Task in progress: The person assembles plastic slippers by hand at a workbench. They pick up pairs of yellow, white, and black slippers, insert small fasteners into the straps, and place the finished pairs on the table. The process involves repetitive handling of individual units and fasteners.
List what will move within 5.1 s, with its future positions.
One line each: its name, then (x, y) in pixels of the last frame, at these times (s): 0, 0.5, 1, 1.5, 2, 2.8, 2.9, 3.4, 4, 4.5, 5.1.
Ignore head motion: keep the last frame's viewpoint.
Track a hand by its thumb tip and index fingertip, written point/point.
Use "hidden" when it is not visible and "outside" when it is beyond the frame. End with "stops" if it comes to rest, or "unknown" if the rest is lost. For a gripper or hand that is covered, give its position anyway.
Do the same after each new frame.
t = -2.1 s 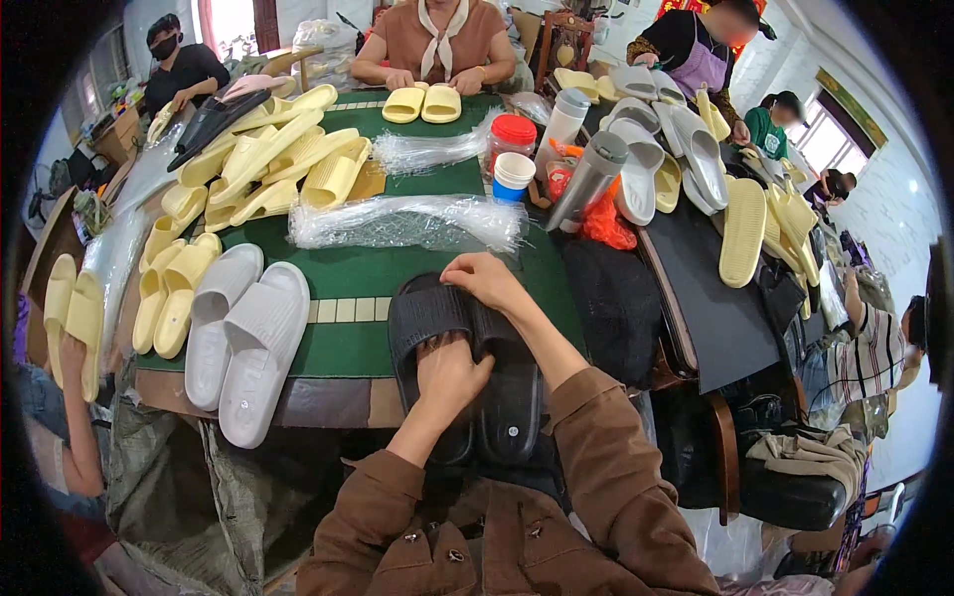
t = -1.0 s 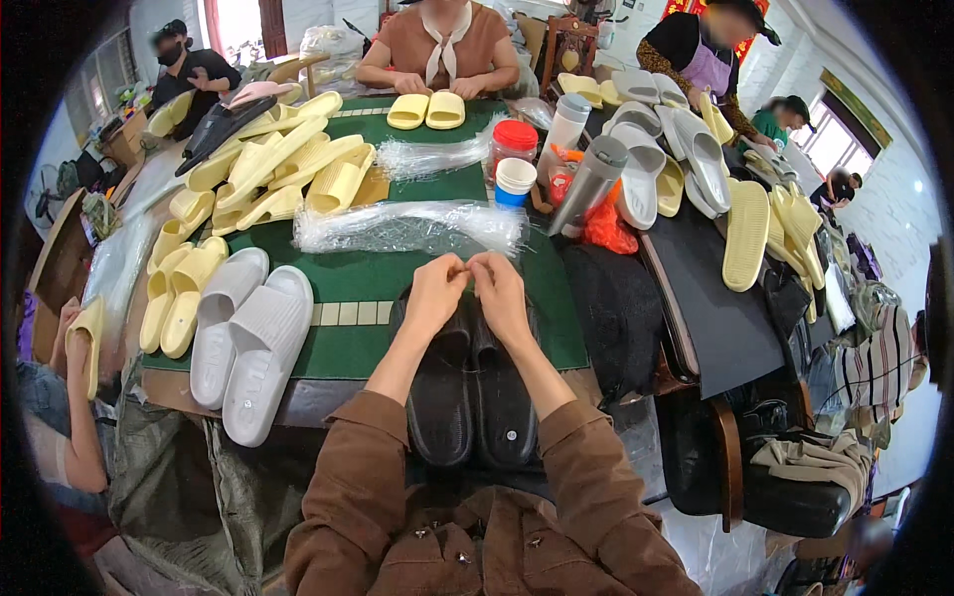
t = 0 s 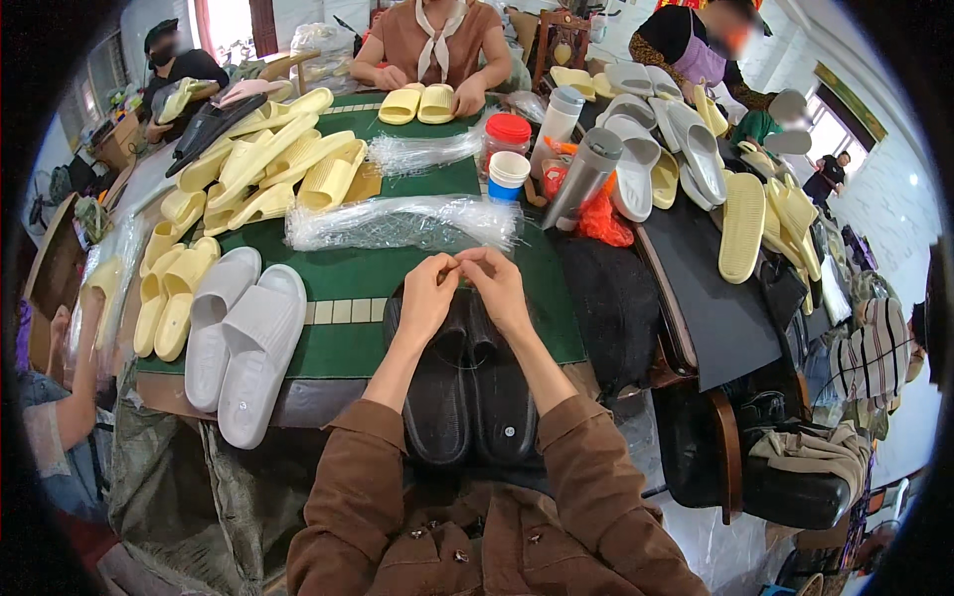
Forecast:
yellow slipper (left foot): (741, 226) (741, 226) (741, 226) (741, 226) (739, 220) (792, 175) (801, 169) (845, 221) (718, 270) (684, 253) (672, 259)
yellow slipper (right foot): hidden hidden hidden hidden hidden (740, 174) (746, 164) (721, 205) (733, 263) stops
clear plastic loop fastener: (456, 264) (464, 255) (462, 252) (478, 290) stops
left hand: (457, 270)/(454, 269) (456, 267)/(458, 259) (454, 272)/(450, 245) (444, 273)/(437, 240) (446, 275)/(449, 262) (452, 276)/(455, 265) stops
right hand: (466, 260)/(460, 256) (473, 256)/(469, 252) (492, 244)/(482, 240) (714, 263)/(706, 255) (731, 258)/(742, 264) (800, 221)/(797, 227) (804, 220)/(801, 226) (871, 310)/(861, 301) (717, 330)/(732, 312) (653, 298)/(672, 273) (737, 274)/(747, 275)

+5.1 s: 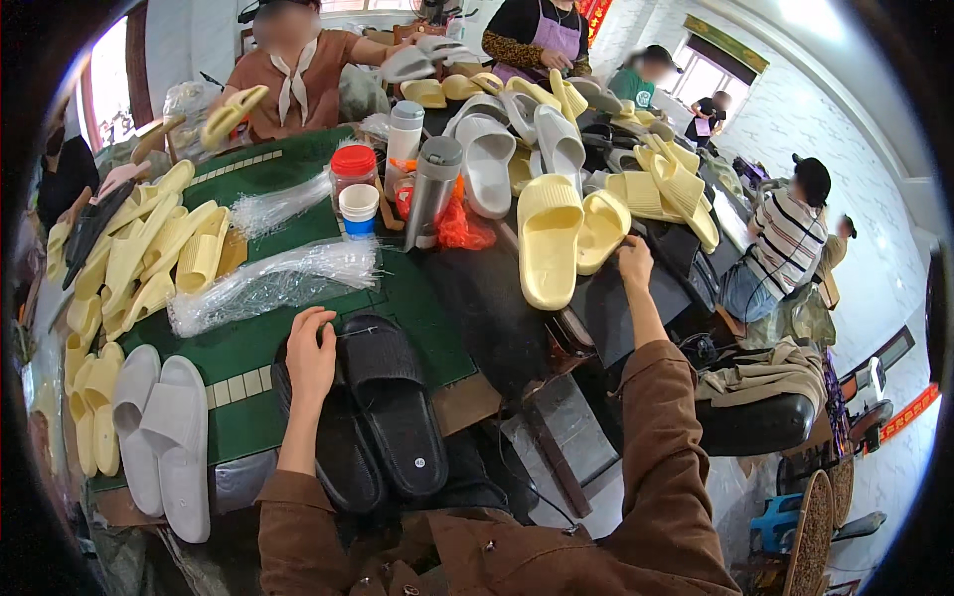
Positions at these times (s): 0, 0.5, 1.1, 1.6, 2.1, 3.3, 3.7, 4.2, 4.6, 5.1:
black slipper (left foot): (340, 429) (340, 429) (340, 429) (340, 429) (310, 396) (130, 437) stops
black slipper (right foot): (392, 402) (392, 402) (392, 402) (392, 402) (398, 398) (174, 422) (169, 429) stops
yellow slipper (left foot): (549, 241) (549, 241) (549, 241) (542, 242) (554, 239) (447, 332) (312, 407) (302, 407) (300, 421) (292, 424)
yellow slipper (right foot): (601, 231) (598, 231) (603, 269) (595, 252) (595, 240) (478, 287) (357, 373) (335, 409) stops
left hand: (327, 326)/(330, 317) (324, 327)/(327, 317) (326, 326)/(329, 316) (324, 326)/(328, 315) (377, 424)/(366, 385) (159, 437)/(152, 418) (264, 423)/(257, 398) (350, 376)/(342, 342) (352, 392)/(348, 359) (351, 394)/(347, 361)
right hand: (619, 237)/(631, 235) (609, 229)/(622, 226) (624, 254)/(630, 248) (562, 227)/(582, 235) (574, 225)/(587, 232) (494, 310)/(496, 304) (348, 386)/(347, 369) (387, 317)/(372, 286) (510, 73)/(511, 42) (413, 280)/(406, 277)

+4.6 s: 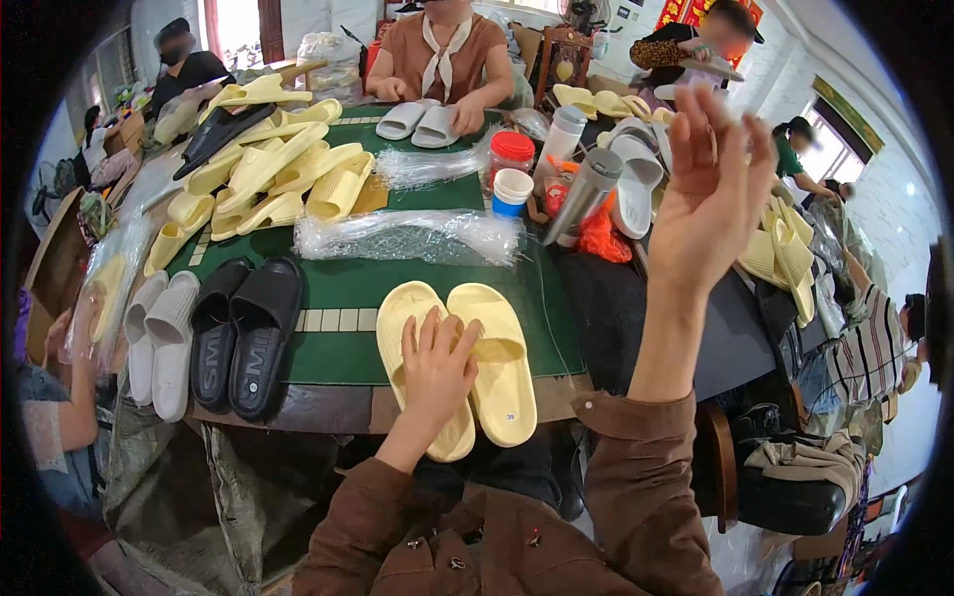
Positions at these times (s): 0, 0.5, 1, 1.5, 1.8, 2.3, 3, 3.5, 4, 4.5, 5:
clear plastic loop fastener: hidden hidden (512, 259) (507, 266) (486, 278) (487, 319) (478, 398) (474, 388) (466, 374) (450, 340) (436, 309)
left hand: (467, 357)/(476, 325) (466, 359)/(475, 327) (487, 365)/(484, 328) (426, 298)/(418, 286) (452, 297)/(443, 280) (424, 307)/(444, 300) (474, 426)/(491, 427) (453, 414)/(461, 410) (448, 388)/(428, 363) (481, 389)/(443, 337) (484, 372)/(456, 345)
right hand: (720, 130)/(719, 102) (548, 274)/(541, 268) (511, 267)/(512, 258) (511, 265)/(516, 256) (528, 262)/(532, 259) (535, 304)/(526, 302) (490, 377)/(475, 382) (497, 369)/(484, 362) (497, 373)/(496, 353) (479, 353)/(477, 324) (482, 347)/(479, 336)

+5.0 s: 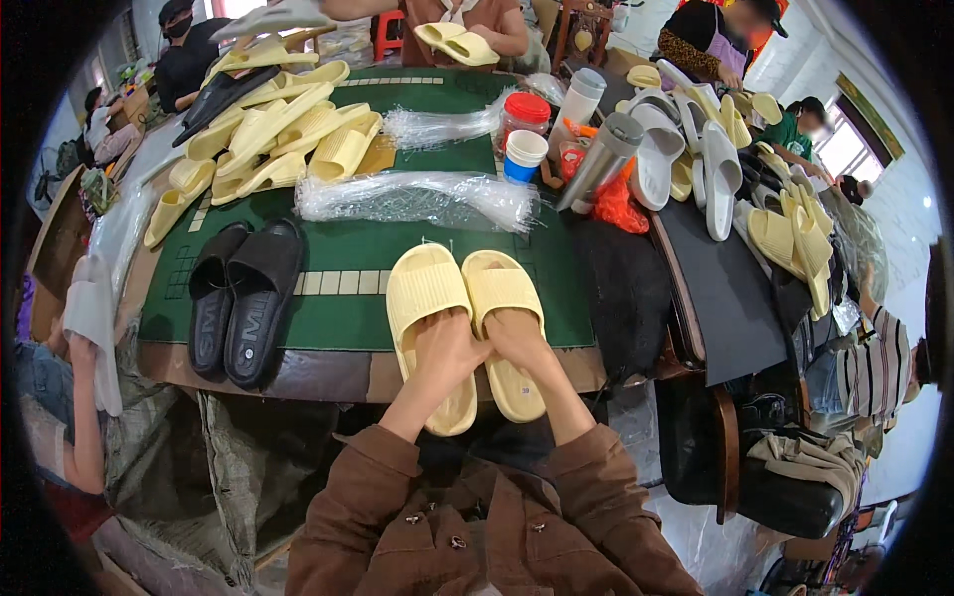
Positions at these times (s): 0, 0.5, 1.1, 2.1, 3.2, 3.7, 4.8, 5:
clear plastic loop fastener: (441, 272) (429, 243) (436, 239) (476, 250) (467, 246) (467, 230) stops
left hand: (489, 340)/(461, 310) (491, 336)/(460, 310) (488, 335)/(461, 315) (489, 321)/(465, 314) (490, 334)/(467, 308) (464, 238)/(463, 229) (457, 239)/(456, 239) (460, 245)/(461, 242)
right hand: (489, 313)/(485, 302) (487, 313)/(485, 319) (487, 310)/(486, 308) (490, 250)/(499, 252) (473, 230)/(472, 233) (473, 235)/(471, 229) stops

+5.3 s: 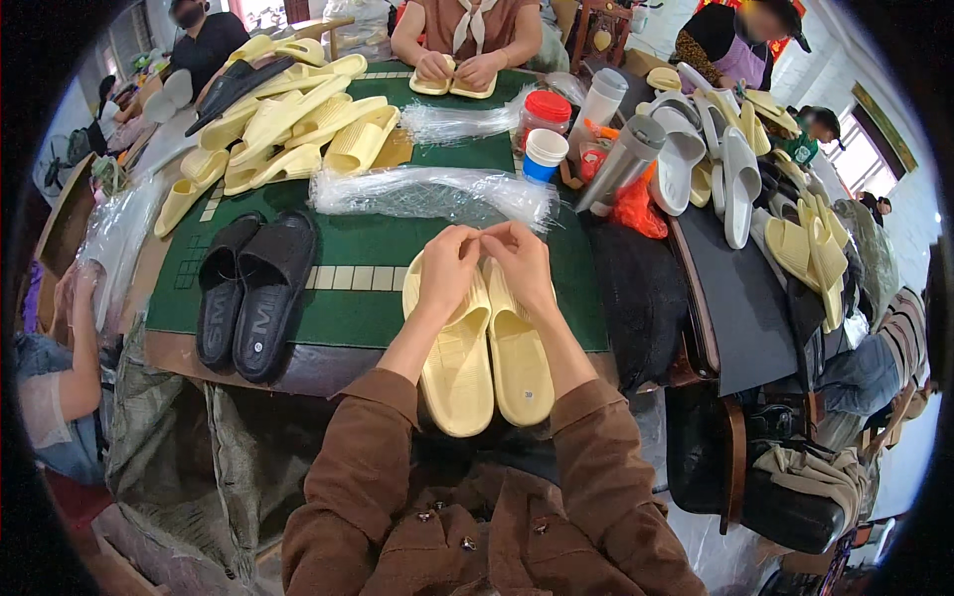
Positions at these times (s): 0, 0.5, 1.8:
left hand: (476, 240)/(477, 234) (467, 237)/(472, 230) (452, 238)/(456, 213)
right hand: (488, 236)/(489, 234) (522, 218)/(518, 219) (703, 283)/(699, 278)

